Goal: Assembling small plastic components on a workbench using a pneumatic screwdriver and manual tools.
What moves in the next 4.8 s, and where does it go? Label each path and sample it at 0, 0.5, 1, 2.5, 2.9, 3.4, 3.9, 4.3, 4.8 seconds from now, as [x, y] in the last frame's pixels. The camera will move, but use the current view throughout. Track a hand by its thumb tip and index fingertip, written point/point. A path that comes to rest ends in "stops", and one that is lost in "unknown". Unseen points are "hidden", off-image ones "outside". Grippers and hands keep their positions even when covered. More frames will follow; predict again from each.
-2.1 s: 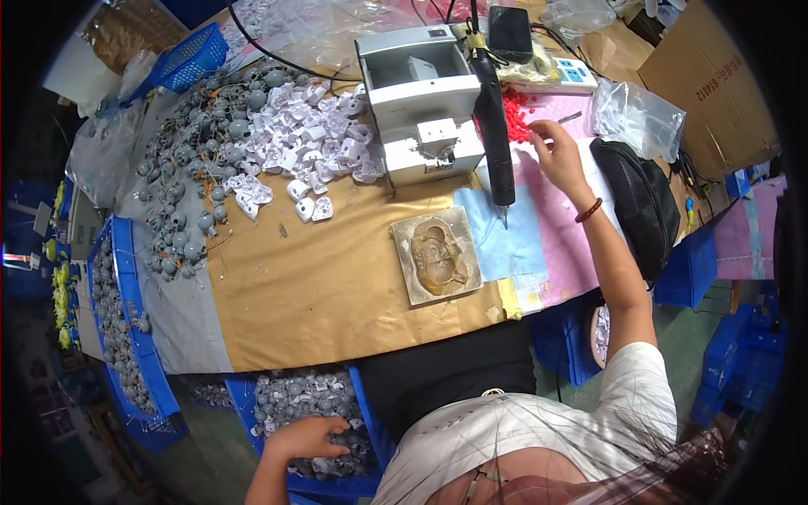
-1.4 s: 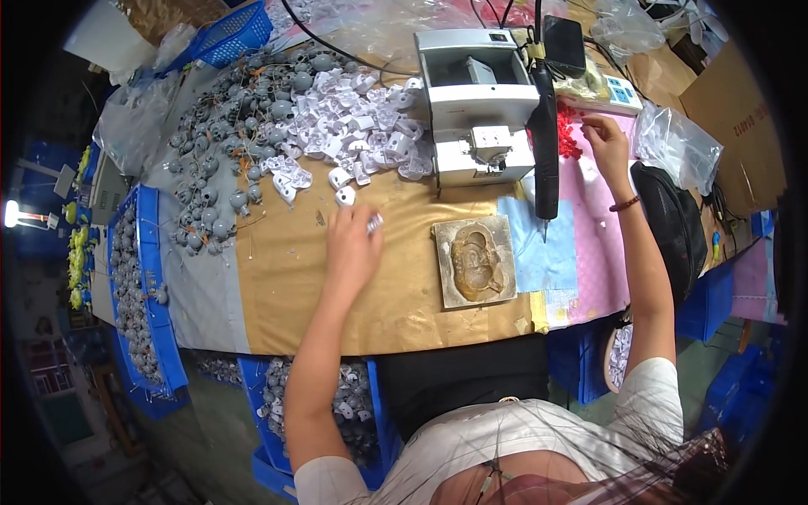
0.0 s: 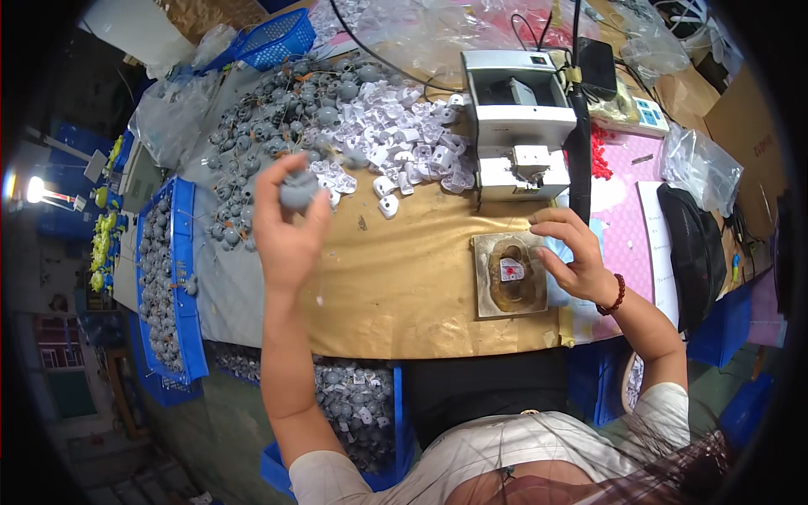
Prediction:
black powered screwdriver: [579, 154] [579, 154] [579, 154] [579, 154] [579, 154] [579, 154] [579, 154] [662, 154] [535, 98]
gray ball piece with strings: [298, 191] [437, 299] [484, 319] [563, 263] [559, 246] [511, 256] stops
left hand: [324, 197]/[303, 161] [452, 297]/[453, 276] [495, 327]/[491, 299] [498, 285]/[507, 270] [500, 289]/[505, 272] [498, 290]/[501, 279] [503, 275]/[508, 252] stops
right hand: [536, 255]/[533, 230] [513, 298]/[492, 257] [524, 297]/[510, 283] [557, 270]/[556, 251] [548, 258]/[544, 229] [506, 271]/[518, 249] [562, 185]/[590, 153] [587, 154]/[620, 115] [500, 118]/[514, 88]

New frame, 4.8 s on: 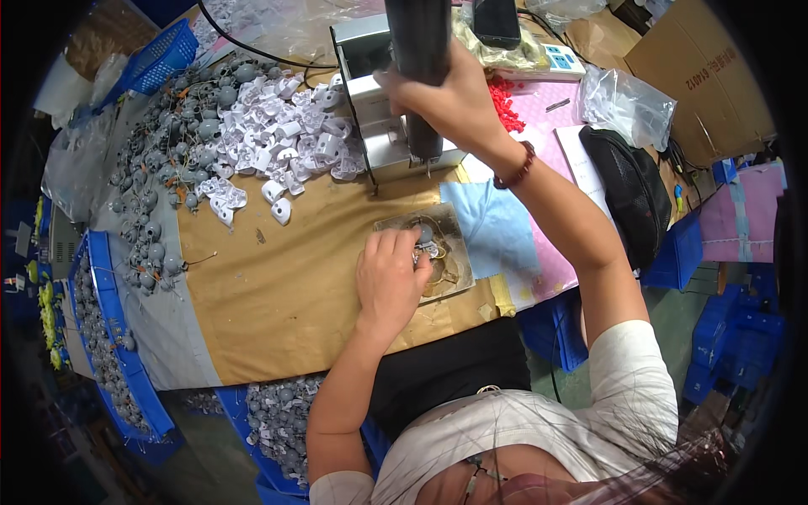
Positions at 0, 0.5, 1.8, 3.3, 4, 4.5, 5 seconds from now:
black powered screwdriver: [420, 57] [460, 147] [488, 122] [479, 123] stops
white plastic housing: [282, 211] [282, 211] [282, 211] [282, 211] [286, 257] [424, 251] [422, 249]
left hand: [422, 258]/[417, 234] [422, 258]/[414, 240] [423, 262]/[414, 239] [299, 303]/[287, 284] [291, 271]/[281, 253] [422, 264]/[421, 234] [193, 271]/[170, 259]
right hand: [376, 87]/[393, 50] [396, 231]/[401, 142] [487, 160]/[495, 123] [524, 128]/[519, 115] [528, 126]/[526, 120] [439, 249]/[445, 241] [434, 261]/[429, 251]

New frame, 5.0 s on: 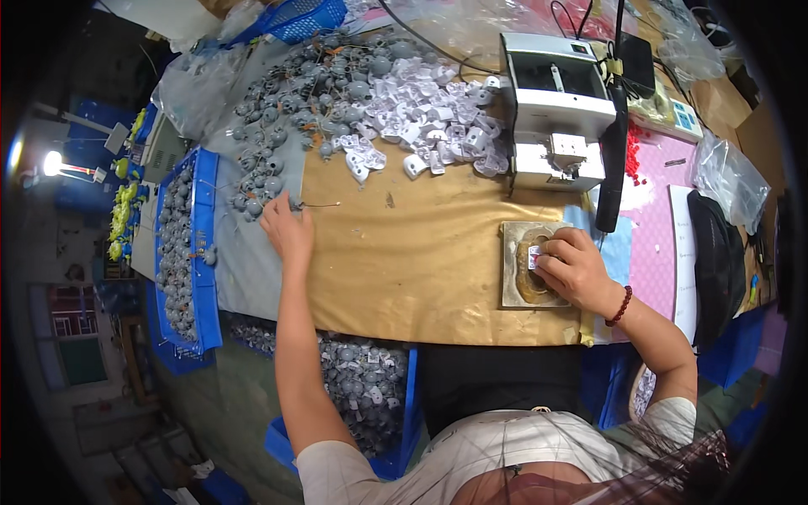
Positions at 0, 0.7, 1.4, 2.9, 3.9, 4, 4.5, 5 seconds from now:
gray ball piece with strings: [290, 205] [394, 210] [518, 307] hidden [585, 263] [595, 261] [557, 250] [551, 241]
left hand: [307, 212]/[287, 194] [395, 236]/[373, 179] [514, 325]/[511, 302] [512, 290]/[517, 284] [519, 284]/[537, 260] [519, 283]/[538, 260] [518, 284]/[534, 264] [531, 271]/[534, 253]
right hand: [541, 273]/[541, 262] [570, 240]/[575, 204] [547, 275]/[542, 260] [555, 276]/[552, 266] [586, 279]/[577, 258] [588, 270]/[585, 250] [552, 267]/[546, 235] [541, 255]/[541, 215]

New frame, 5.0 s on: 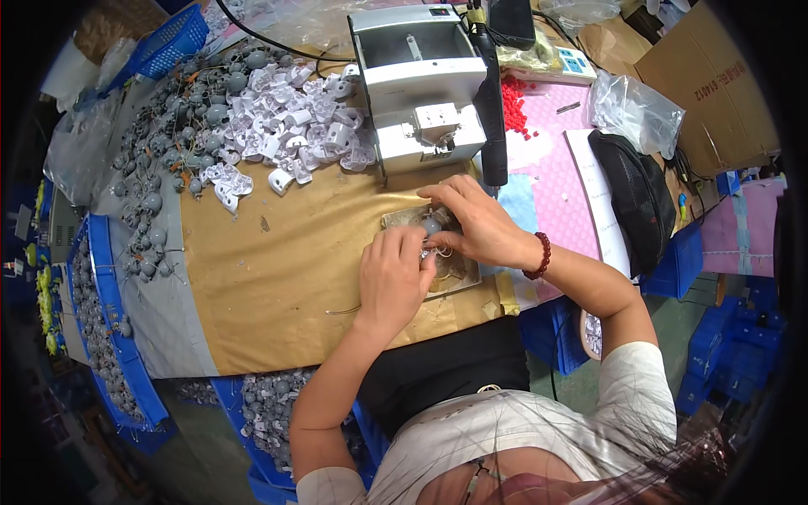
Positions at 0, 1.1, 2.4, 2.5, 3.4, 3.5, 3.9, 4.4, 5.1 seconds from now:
black powered screwdriver: [490, 111] [447, 36] [501, 216] [498, 214] [496, 119] stops
left hand: [427, 258]/[425, 239] [428, 252]/[424, 230] [433, 253]/[422, 231] [432, 253]/[422, 230] [430, 257]/[423, 233] [429, 257]/[422, 233] [428, 260]/[421, 237] [330, 451]/[328, 428] [290, 200]/[274, 179]
right hand: [433, 239]/[423, 197] [401, 54]/[423, 28] [426, 260]/[421, 199] [426, 260]/[421, 201] [444, 227]/[440, 210] [433, 223]/[431, 213] [431, 187]/[417, 184] [539, 134]/[537, 118] [549, 131]/[544, 122]

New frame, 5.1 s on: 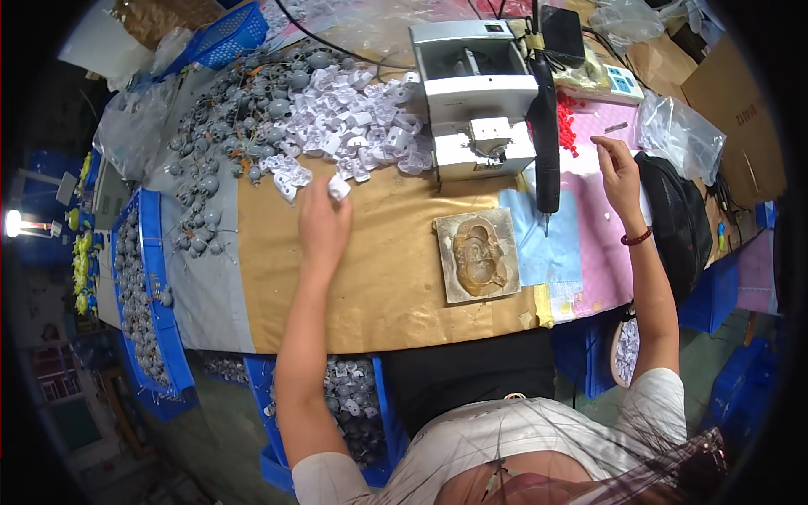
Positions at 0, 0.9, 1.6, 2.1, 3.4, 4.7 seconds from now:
white plastic housing: [338, 188] [477, 266] [473, 249] stops
gray ball piece with strings: hidden hidden hidden [214, 241] [414, 289] hidden
tangled bunch of gray balls: [198, 237] [198, 237] [198, 237] [194, 248] [273, 238] [273, 238]
left hand: [347, 196]/[333, 175] [473, 278]/[469, 252] [297, 240]/[274, 221] [224, 234]/[218, 233] [440, 299]/[422, 271] [466, 269]/[459, 250]
right hand: [596, 151]/[591, 142] [504, 250]/[513, 241] [490, 265]/[482, 253] [500, 241]/[496, 220] [485, 277]/[467, 264] [493, 274]/[482, 255]

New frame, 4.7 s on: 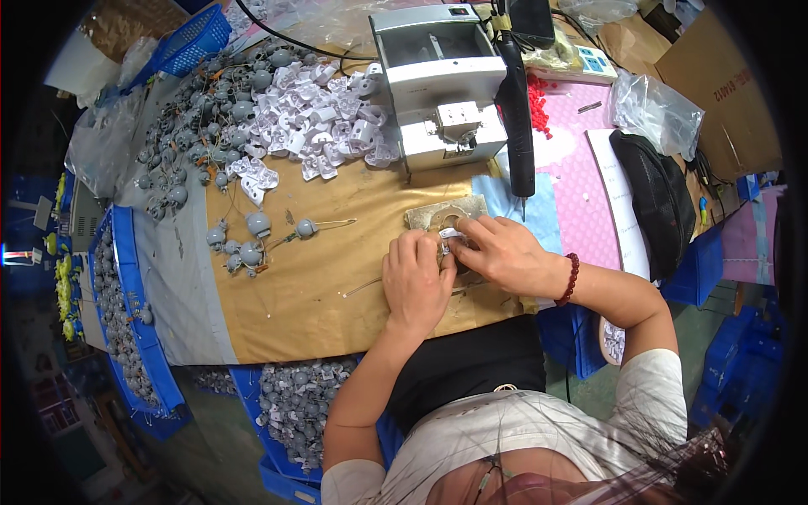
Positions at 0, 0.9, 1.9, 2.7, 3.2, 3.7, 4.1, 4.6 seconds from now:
black powered screwdriver: [515, 122] [515, 122] [515, 122] [590, 47] [480, 65] [510, 128] [520, 194] [514, 180]
gray ball piece with strings: hidden [513, 230] [454, 223] [454, 224] [456, 226] hidden hidden hidden
left hand: [444, 260]/[434, 241] [444, 269]/[448, 243] [450, 246]/[446, 221] stops
right hand: [473, 264]/[459, 245] [511, 239]/[505, 224] [455, 239]/[448, 200] [494, 68]/[519, 26] [435, 117]/[442, 74] [436, 205]/[446, 146] [450, 238]/[449, 173] [449, 233]/[454, 171]

